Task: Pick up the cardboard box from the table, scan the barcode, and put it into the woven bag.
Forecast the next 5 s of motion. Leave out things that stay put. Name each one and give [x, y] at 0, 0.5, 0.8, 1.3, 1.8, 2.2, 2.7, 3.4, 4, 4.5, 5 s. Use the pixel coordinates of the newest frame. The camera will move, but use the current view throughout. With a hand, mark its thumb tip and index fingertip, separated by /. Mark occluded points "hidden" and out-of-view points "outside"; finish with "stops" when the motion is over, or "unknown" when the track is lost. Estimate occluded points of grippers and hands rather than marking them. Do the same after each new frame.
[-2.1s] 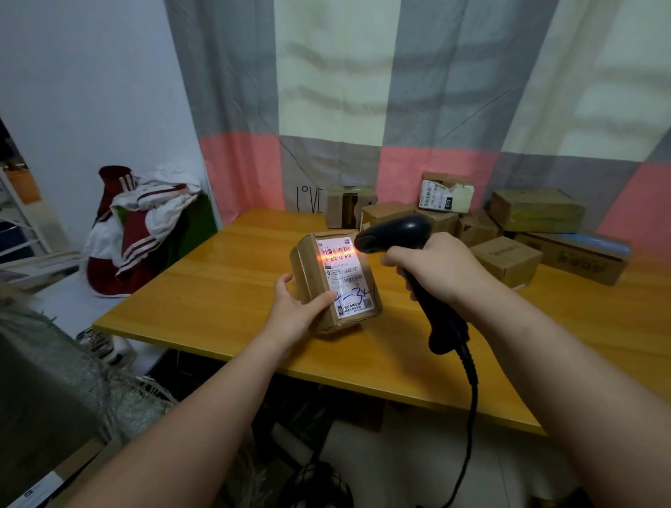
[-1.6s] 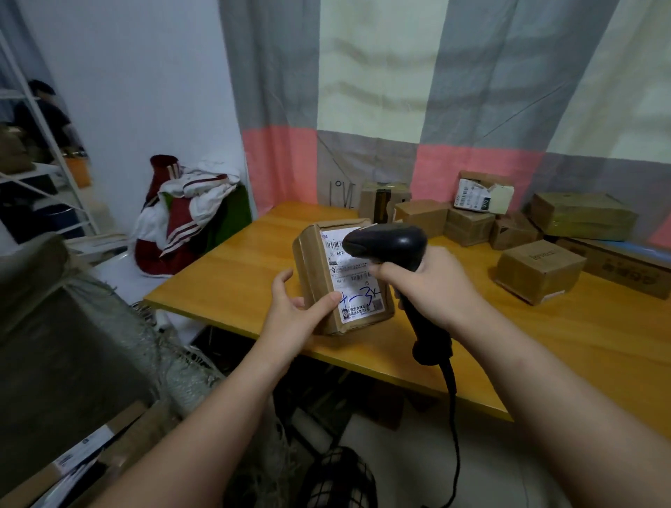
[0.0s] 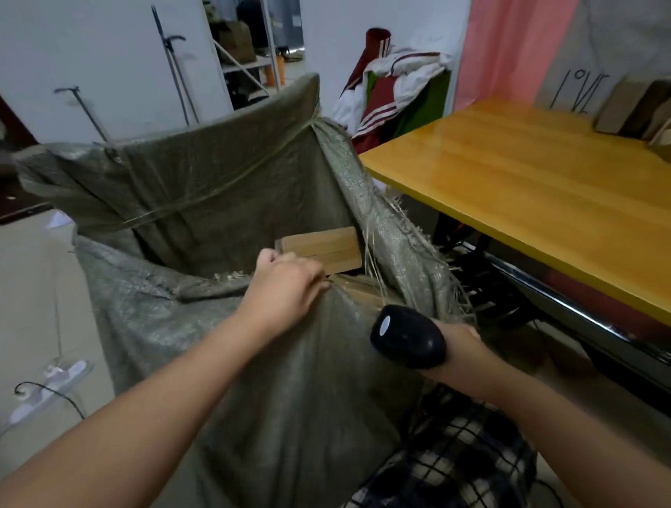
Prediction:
black barcode scanner: [409, 337] [471, 256] [484, 297] outside outside outside outside outside outside outside outside
large gray-green woven bag: [246, 309] [273, 285] [255, 290] [325, 239] stops
left hand: [325, 279]/[314, 288] [368, 255]/[357, 257] [380, 298]/[357, 297] [649, 224]/[620, 224] outside outside outside outside outside outside outside
right hand: [408, 363]/[396, 333] [450, 285]/[457, 254] [470, 333]/[470, 297] outside outside outside outside outside outside outside outside

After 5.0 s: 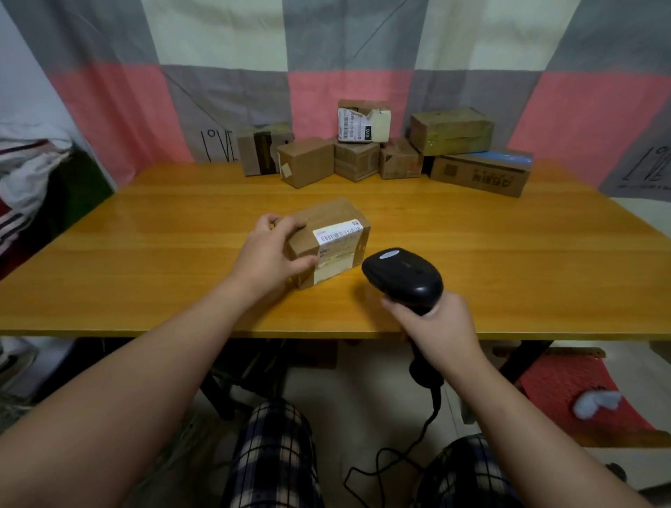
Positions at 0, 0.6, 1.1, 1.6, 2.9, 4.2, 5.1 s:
black barcode scanner: [409, 295] [406, 295] [411, 297] [413, 296] [7, 466] outside [199, 309]
cardboard box with yellowed wraparound label: [326, 242] [325, 245] [318, 225] [317, 228] outside outside outside
left hand: [318, 259]/[304, 220] [311, 264]/[301, 224] [305, 259]/[298, 214] [303, 248]/[291, 208] outside outside [71, 353]/[56, 331]
right hand: [381, 300]/[395, 303] [381, 302]/[389, 312] [394, 312]/[406, 326] [395, 312]/[411, 324] outside/[7, 481] outside [168, 332]/[188, 312]

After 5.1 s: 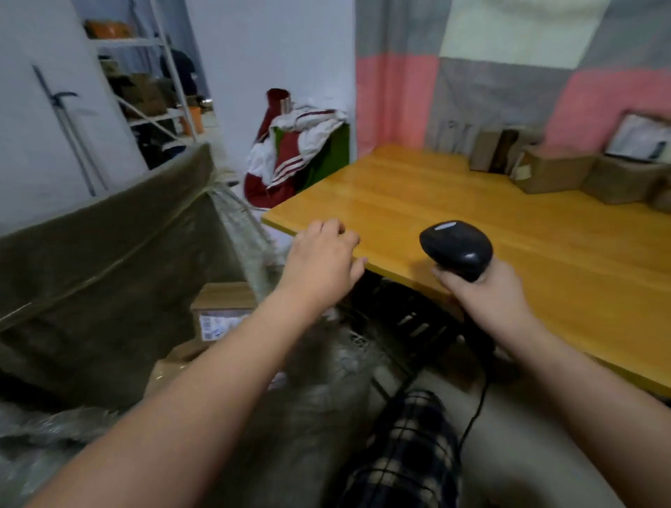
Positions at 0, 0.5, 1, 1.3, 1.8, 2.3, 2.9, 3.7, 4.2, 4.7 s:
black barcode scanner: [459, 262] outside outside outside outside outside outside outside [662, 278] [529, 261]
cardboard box with red-marked label: [553, 169] [553, 169] [557, 171] [562, 192] [577, 232] [607, 242] [577, 228] [557, 225] [559, 221] [438, 214]
left hand: [366, 254]/[355, 236] [633, 218]/[622, 194] [566, 172]/[554, 150] [563, 191]/[556, 164] [573, 193]/[550, 185] [600, 243]/[575, 212] [570, 251]/[553, 162] [543, 236]/[521, 184] [547, 237]/[518, 181] [415, 246]/[370, 179]
right hand: [431, 270]/[444, 261] outside [645, 175]/[657, 175] [653, 177]/[653, 183] outside outside/[668, 236] outside [631, 266]/[637, 283] [625, 274]/[629, 292] [491, 281]/[505, 275]

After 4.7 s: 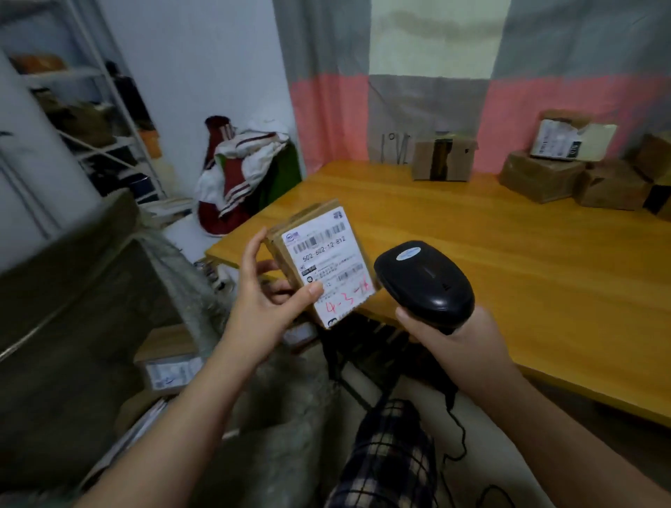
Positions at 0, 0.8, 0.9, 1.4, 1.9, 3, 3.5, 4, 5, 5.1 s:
black barcode scanner: [425, 293] [268, 380] [277, 369] [363, 297] [499, 190] [489, 168] [560, 237] outside [579, 257] [573, 267]
cardboard box with red-marked label: [322, 264] [113, 431] [98, 450] [102, 435] hidden hidden hidden hidden hidden hidden
black-taped box with 010 label: [443, 157] [443, 157] [443, 157] [443, 157] [443, 157] [441, 178] [480, 236] [515, 289] [492, 299] [489, 298]
left hand: [320, 288]/[268, 226] [152, 437]/[165, 386] [166, 422]/[166, 389] [292, 303]/[289, 267] [406, 195]/[402, 172] [440, 164]/[424, 165] [485, 225]/[477, 203] [502, 271]/[487, 246] [484, 250]/[482, 228] [481, 248]/[477, 225]
right hand: [393, 317]/[404, 310] [255, 414]/[261, 389] [258, 400]/[268, 374] [338, 313]/[346, 312] [475, 179]/[478, 185] [470, 155]/[474, 153] [529, 221]/[534, 215] [618, 273]/[647, 253] [542, 266]/[546, 250] [536, 282]/[537, 264]

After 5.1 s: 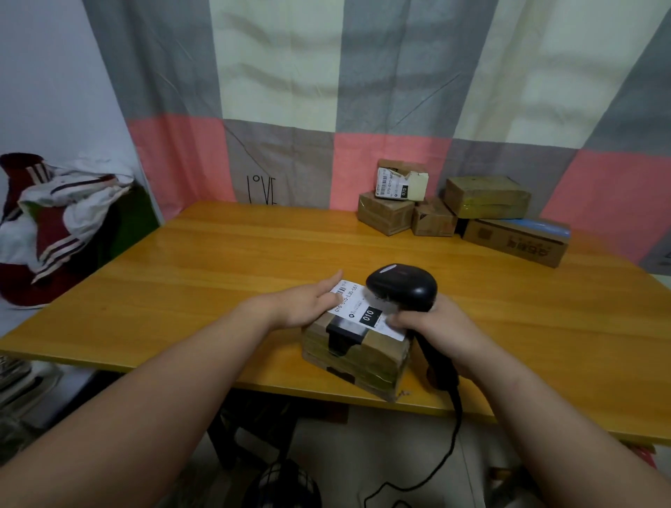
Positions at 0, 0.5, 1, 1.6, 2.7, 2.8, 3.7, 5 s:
black barcode scanner: [411, 304] [405, 313] [441, 278] [426, 270] [432, 354] [431, 351] [93, 456] [238, 486]
black-taped box with 010 label: [358, 336] [346, 317] [362, 321] [358, 320] [351, 312] [352, 313] outside hidden
left hand: [342, 292]/[338, 268] [341, 292]/[324, 275] [361, 302]/[355, 268] [353, 274]/[377, 260] [340, 264]/[373, 258] [340, 265]/[374, 258] outside [81, 457]/[79, 428]
right hand: [387, 321]/[385, 304] [381, 332]/[381, 314] [395, 283]/[403, 274] [389, 275]/[400, 270] [403, 362]/[414, 379] [398, 366]/[404, 365] outside/[82, 467] outside

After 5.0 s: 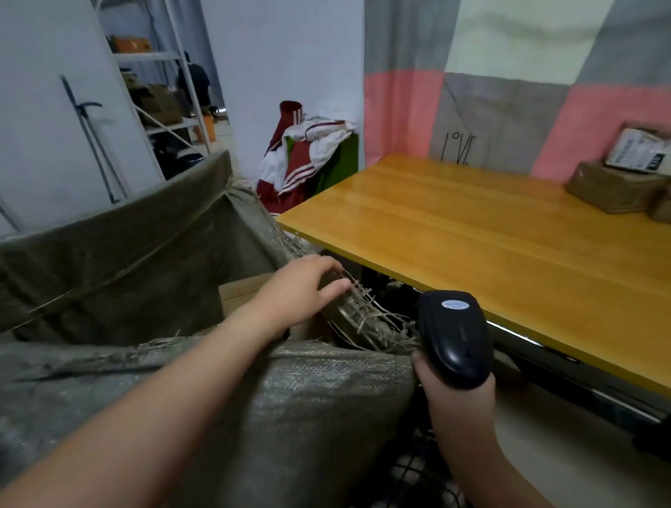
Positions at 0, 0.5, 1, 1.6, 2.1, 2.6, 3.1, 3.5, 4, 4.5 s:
black barcode scanner: [455, 337] [319, 199] [371, 334] [531, 263] outside outside outside [648, 143] [614, 125] [526, 138]
box with torn 070 label: [641, 149] [641, 149] [641, 149] [641, 149] [641, 149] [641, 149] [622, 151] [558, 175] [529, 150] [421, 185]
taped brown cardboard box: [613, 188] [613, 188] [613, 188] [613, 188] [613, 188] [613, 188] [612, 184] [569, 206] [542, 156] hidden
large gray-green woven bag: [204, 351] [171, 348] [163, 382] [197, 331] stops
left hand: [354, 278]/[346, 267] [232, 214]/[239, 221] [300, 401]/[287, 401] [475, 266]/[456, 267] [669, 198]/[651, 184] [641, 106]/[599, 134] [612, 130]/[600, 157] [537, 159]/[513, 190] [539, 125]/[505, 113] [438, 162]/[387, 144]
right hand: [404, 357]/[429, 348] [282, 239]/[281, 220] [350, 353]/[349, 348] [496, 267]/[507, 261] outside outside outside/[670, 133] [627, 135]/[622, 133] [593, 111]/[580, 125] [496, 140]/[512, 148]

